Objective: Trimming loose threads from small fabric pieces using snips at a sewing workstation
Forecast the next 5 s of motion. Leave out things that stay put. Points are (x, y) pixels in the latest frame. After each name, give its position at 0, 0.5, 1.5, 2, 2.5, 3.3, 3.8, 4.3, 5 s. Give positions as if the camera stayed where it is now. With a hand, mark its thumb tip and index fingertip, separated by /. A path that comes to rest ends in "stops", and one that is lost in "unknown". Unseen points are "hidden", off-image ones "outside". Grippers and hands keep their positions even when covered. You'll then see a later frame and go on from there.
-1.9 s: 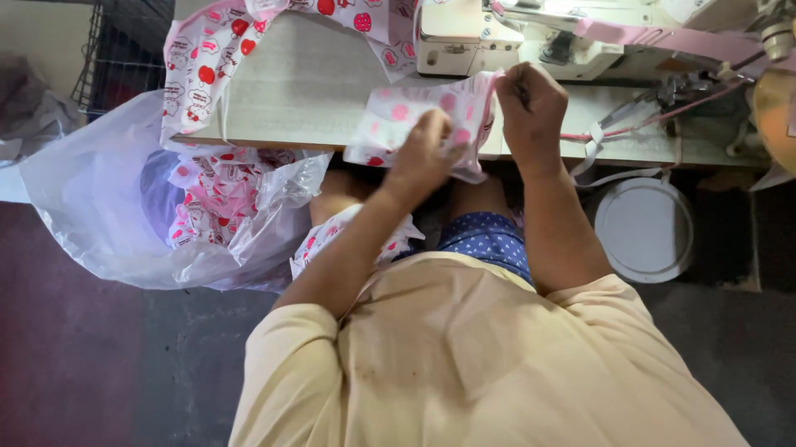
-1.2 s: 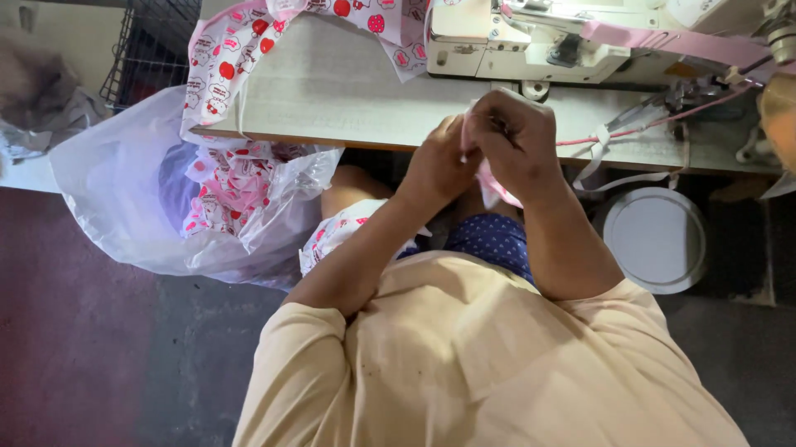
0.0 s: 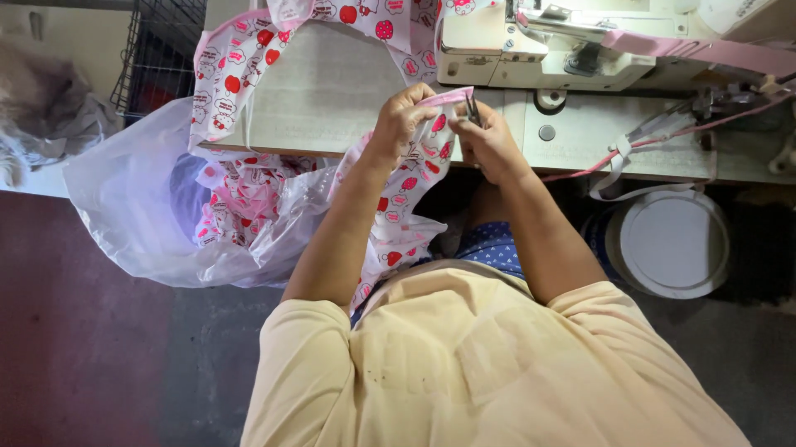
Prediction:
white fabric piece with red and pink print: (417, 168) (415, 178) (420, 187) (419, 186) (418, 188) stops
black-bladed thread snips: (473, 112) (452, 131) (448, 132) (444, 130) (442, 133) (438, 138) stops
pink binding strip: (444, 98) (435, 103) (438, 108) (430, 110) (428, 111) (426, 113) (431, 117) (429, 120) (427, 124)
left hand: (435, 114)/(435, 112) (428, 121)/(429, 123) (430, 129)/(429, 132) (426, 130)/(427, 131) (423, 132)/(425, 131) (418, 130)/(417, 131) (427, 137)/(429, 138) (424, 138)/(428, 139) (417, 144)/(423, 144)
right hand: (454, 117)/(460, 117) (441, 140)/(448, 123) (439, 137)/(440, 131) (436, 136)/(436, 130) (431, 138)/(432, 134) (432, 142)/(432, 137) (431, 143)/(433, 138) (432, 144)/(433, 138) (427, 150)/(429, 145)

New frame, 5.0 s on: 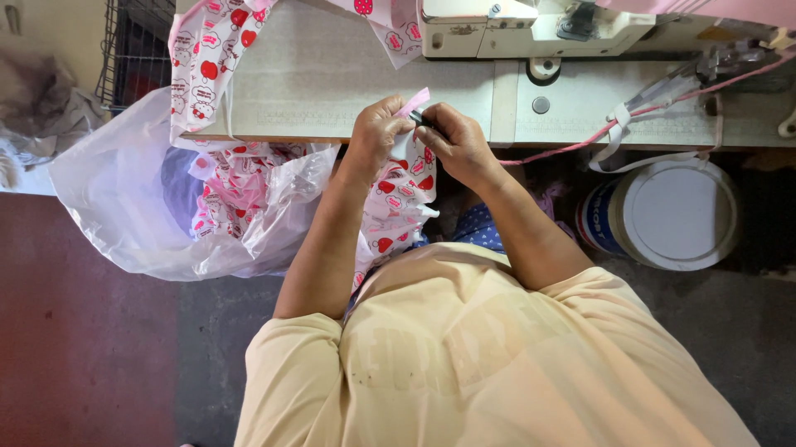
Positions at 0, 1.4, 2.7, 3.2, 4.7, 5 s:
white fabric piece with red and pink print: (405, 174) (398, 179) (320, 228) (377, 233) (379, 208) (375, 216)
black-bladed thread snips: (424, 120) (432, 117) (409, 196) (411, 201) (399, 155) (381, 179)
pink binding strip: (414, 102) (418, 109) (388, 192) (381, 201) (362, 161) (365, 157)
left hand: (406, 124)/(411, 124) (405, 135)/(407, 134) (377, 198)/(375, 199) (364, 190)/(373, 196) (360, 180)/(362, 179) (358, 177)/(360, 172)
right hand: (415, 130)/(416, 124) (424, 120)/(425, 115) (393, 186)/(390, 189) (386, 191)/(390, 196) (385, 167)/(386, 147) (373, 185)/(371, 180)

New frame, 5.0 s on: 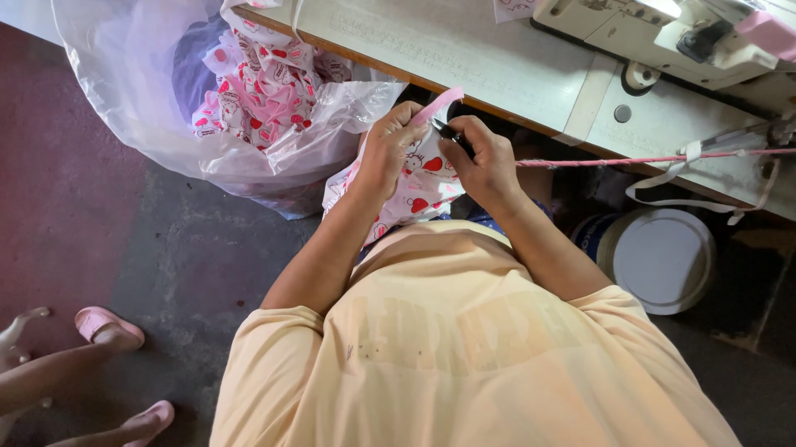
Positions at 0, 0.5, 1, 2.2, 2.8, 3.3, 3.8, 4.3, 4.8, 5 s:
white fabric piece with red and pink print: (423, 171) (421, 178) (417, 179) (417, 176) (420, 180) (432, 174) (434, 190) (441, 181) (417, 168) (411, 157)
black-bladed thread snips: (451, 134) (451, 136) (451, 137) (450, 139) (458, 140) (478, 137) (468, 167) (475, 156) (497, 129) (514, 110)
pink binding strip: (435, 107) (432, 117) (430, 119) (426, 117) (429, 132) (435, 135) (441, 159) (448, 153) (434, 151) (433, 139)
left hand: (420, 126)/(424, 121) (424, 138)/(428, 132) (422, 140)/(424, 132) (415, 137)/(412, 131) (427, 155)/(428, 145) (416, 150)/(421, 135) (430, 165)/(427, 153) (449, 146)/(437, 149) (367, 166)/(370, 170) (219, 256)/(231, 250)
right hand: (441, 139)/(442, 132) (437, 135)/(439, 129) (436, 138)/(438, 130) (434, 145)/(438, 138) (438, 138)/(437, 133) (453, 130)/(454, 133) (455, 147)/(452, 155) (455, 145)/(453, 153) (478, 131)/(476, 132) (492, 110)/(493, 114)

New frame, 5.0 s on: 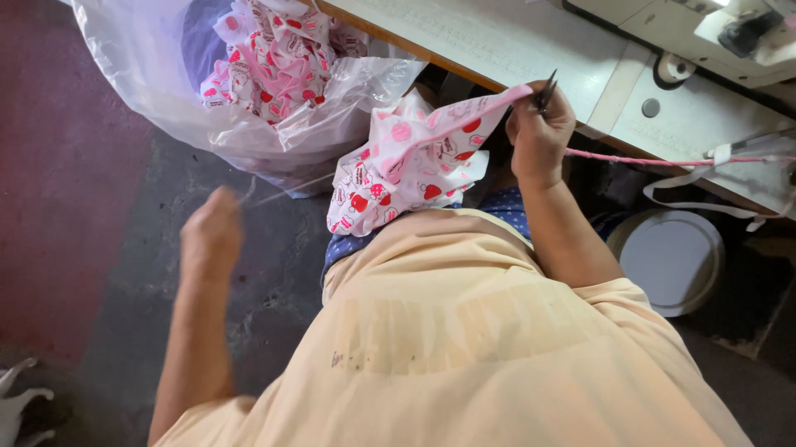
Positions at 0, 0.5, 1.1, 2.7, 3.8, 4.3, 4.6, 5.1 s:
white fabric piece with red and pink print: (429, 139) (421, 136) (432, 136) (445, 175) (419, 153) (581, 67) (582, 45) (411, 174)
black-bladed thread snips: (546, 94) (560, 63) (570, 53) (441, 119) (524, 52) stops
pink binding strip: (454, 122) (466, 119) (482, 114) (417, 128) (366, 131) (267, 100) (350, 117) (512, 149)
loose white thread: (280, 194) (304, 241) (305, 213) hidden hidden (246, 184) hidden hidden
left hand: (226, 228)/(238, 223) (290, 217)/(282, 202) (279, 243)/(282, 245) (72, 263)/(110, 220) (329, 117)/(335, 137) (112, 118)/(135, 118) unknown
right hand: (519, 94)/(519, 98) (527, 66)/(529, 75) (544, 57)/(541, 63) (423, 127)/(434, 144) (394, 137)/(413, 153) outside (566, 52)/(636, 16) (503, 92)/(509, 65)

